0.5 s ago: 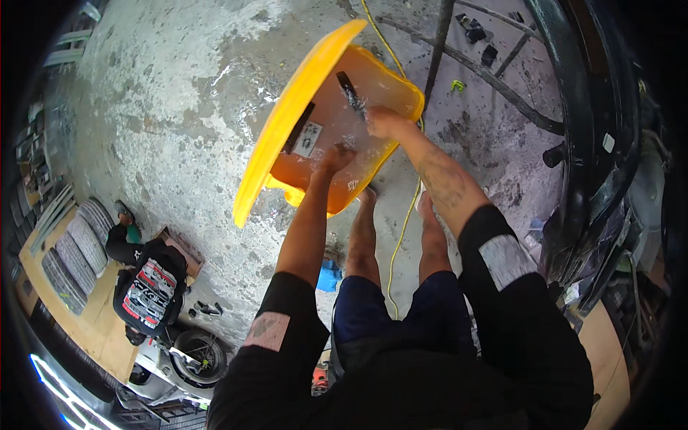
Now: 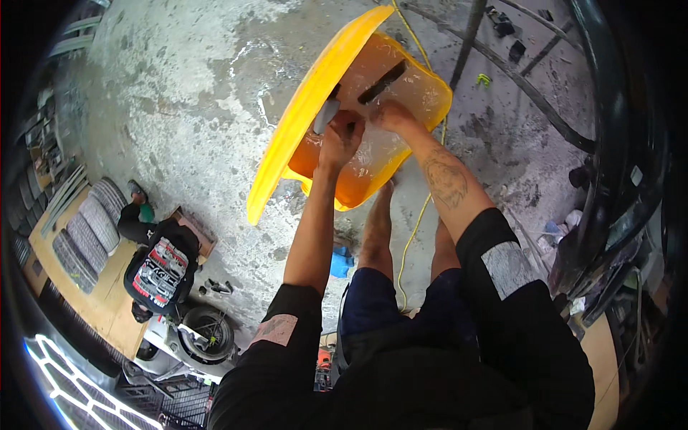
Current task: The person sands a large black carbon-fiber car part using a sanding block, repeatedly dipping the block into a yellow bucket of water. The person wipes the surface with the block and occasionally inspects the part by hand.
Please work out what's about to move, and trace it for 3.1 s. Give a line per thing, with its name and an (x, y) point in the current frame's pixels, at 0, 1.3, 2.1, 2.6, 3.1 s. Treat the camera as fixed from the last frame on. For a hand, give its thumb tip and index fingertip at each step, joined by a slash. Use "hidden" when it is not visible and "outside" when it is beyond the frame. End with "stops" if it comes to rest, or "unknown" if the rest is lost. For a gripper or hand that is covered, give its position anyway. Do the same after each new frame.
yellow bucket with hinged lid: (355, 120) (355, 120) (355, 120) (355, 120) (380, 120)
gray sandpaper piece: (326, 115) hidden (371, 114) (396, 115) (396, 115)
long black sanding block: (332, 95) (352, 115) (371, 111) (386, 108) (386, 108)
left hand: (359, 121)/(360, 115) (331, 96)/(346, 95) (359, 84)/(377, 90) (328, 184)/(299, 182) (325, 168)/(318, 163)
right hand: (367, 118)/(375, 115) (400, 96)/(386, 98) (407, 96)/(388, 98) (432, 77)/(437, 65) (456, 102)/(451, 91)

